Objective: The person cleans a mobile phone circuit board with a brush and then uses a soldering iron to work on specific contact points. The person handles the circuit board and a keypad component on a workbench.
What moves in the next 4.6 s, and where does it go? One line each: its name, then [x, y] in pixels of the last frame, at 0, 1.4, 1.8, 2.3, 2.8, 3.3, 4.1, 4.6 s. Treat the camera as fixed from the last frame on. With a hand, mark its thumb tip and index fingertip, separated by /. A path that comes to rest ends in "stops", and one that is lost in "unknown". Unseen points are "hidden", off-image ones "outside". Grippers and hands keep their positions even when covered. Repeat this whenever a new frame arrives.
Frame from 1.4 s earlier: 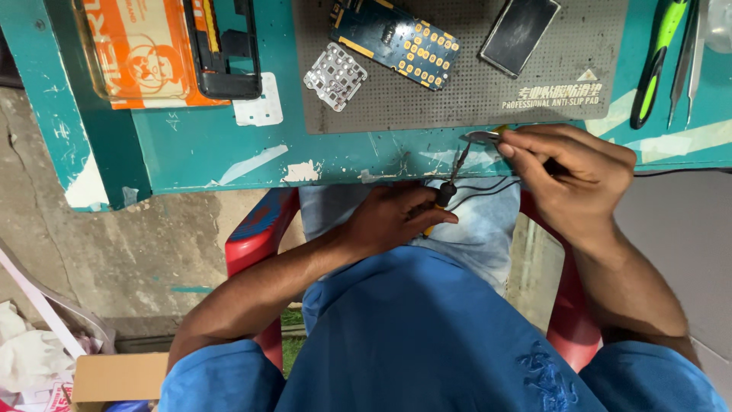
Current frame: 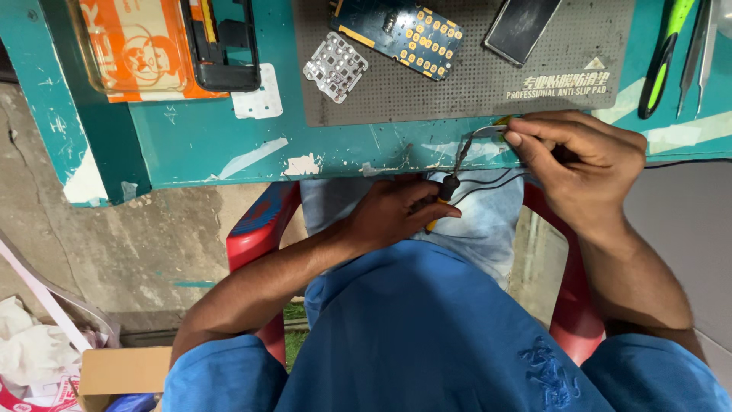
thin metal scraping blade: [498, 130] [490, 139] [497, 136] [497, 132] [499, 137] [562, 142] outside outside
right hand: [512, 129]/[519, 122] [513, 138]/[518, 136] [519, 137]/[528, 135] [518, 135]/[528, 133] [518, 137]/[526, 136] [590, 138]/[598, 122] outside outside

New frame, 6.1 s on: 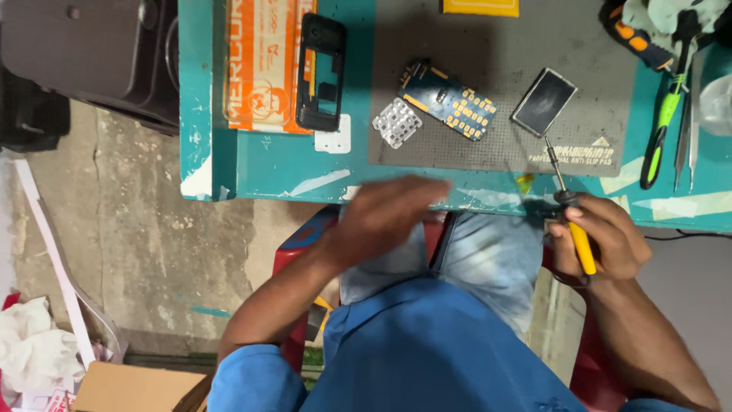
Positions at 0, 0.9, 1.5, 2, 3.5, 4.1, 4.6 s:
yellow-handled soldering iron: [571, 212] [572, 212] [570, 212] [542, 222] [535, 213] [545, 215] [580, 204]
blue phone circuit board: [447, 100] [466, 146] [477, 135] [480, 129] [478, 126] [477, 125] [467, 125]
left hand: [438, 203]/[443, 190] [455, 171]/[443, 131] [451, 190]/[443, 155] [451, 179]/[450, 157] [444, 171]/[444, 158] [437, 166]/[439, 156] [457, 182]/[447, 127]
right hand: [554, 217]/[574, 211] [560, 209]/[574, 197] [554, 213]/[571, 201] [521, 220]/[541, 202] [517, 208]/[533, 193] [525, 208]/[544, 197] [571, 207]/[584, 194]

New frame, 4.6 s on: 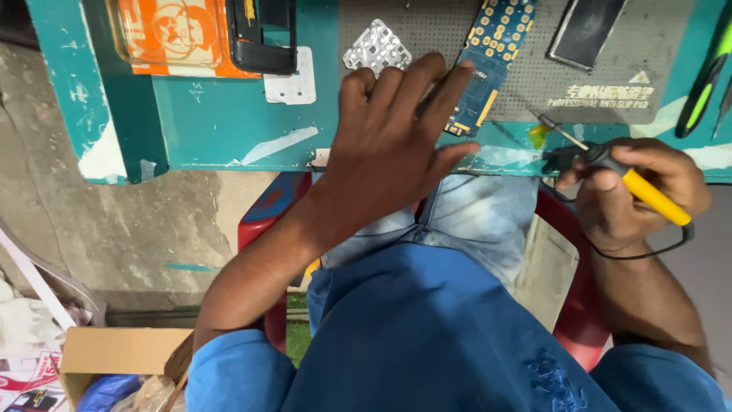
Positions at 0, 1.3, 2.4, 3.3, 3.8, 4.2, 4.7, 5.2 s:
yellow-handled soldering iron: [618, 171] [652, 145] [630, 208] [646, 173] [675, 162] [668, 185] [683, 177] [707, 160]
blue phone circuit board: [487, 64] [526, 78] [479, 135] [509, 148] [527, 133] [523, 133] [544, 109] [555, 111]
left hand: [466, 146]/[459, 69] [482, 120]/[508, 51] [494, 115]/[561, 87] [530, 212]/[511, 83] [509, 108]/[547, 73] [520, 93]/[565, 87] [514, 69]/[566, 52] [522, 76]/[588, 52]
right hand: [607, 176]/[623, 156] [639, 149]/[641, 137] [612, 205]/[627, 189] [634, 174]/[638, 164] [667, 168]/[667, 161] [657, 189]/[666, 170] [657, 175]/[675, 159] [691, 168]/[713, 142]

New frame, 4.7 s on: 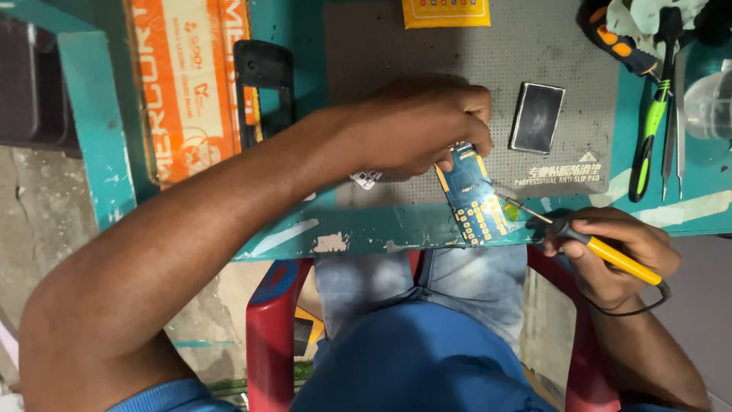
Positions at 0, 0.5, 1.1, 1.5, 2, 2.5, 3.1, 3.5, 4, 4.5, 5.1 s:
yellow-handled soldering iron: [584, 239] [594, 228] [604, 217] [537, 241] [520, 235] [522, 234] stops
left hand: [444, 165]/[479, 154] [451, 171]/[494, 154] [450, 176]/[474, 160] [446, 168]/[478, 153] [429, 179]/[456, 148] [424, 180]/[433, 152] [416, 190]/[428, 156] [417, 191]/[427, 153] [419, 192]/[426, 155] [421, 194]/[420, 158] [418, 193]/[421, 159]
right hand: [566, 239]/[577, 225] [584, 236]/[597, 214] [594, 226]/[605, 207] [523, 233]/[541, 221] [504, 226]/[520, 214] [509, 224]/[524, 213] stops

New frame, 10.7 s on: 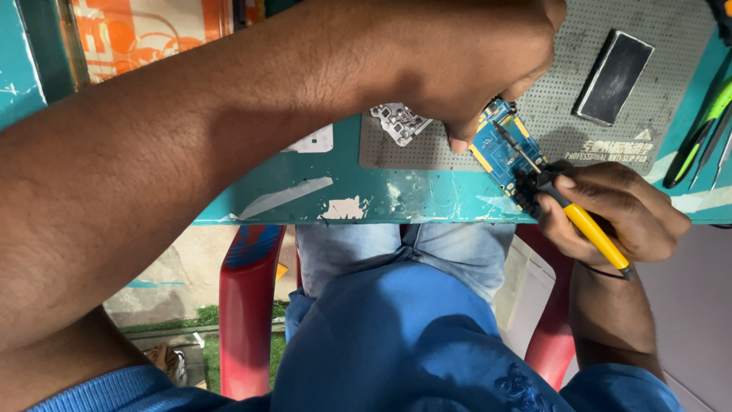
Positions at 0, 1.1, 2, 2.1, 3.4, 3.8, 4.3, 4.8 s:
left hand: [459, 144]/[478, 95] [460, 133]/[489, 88] stops

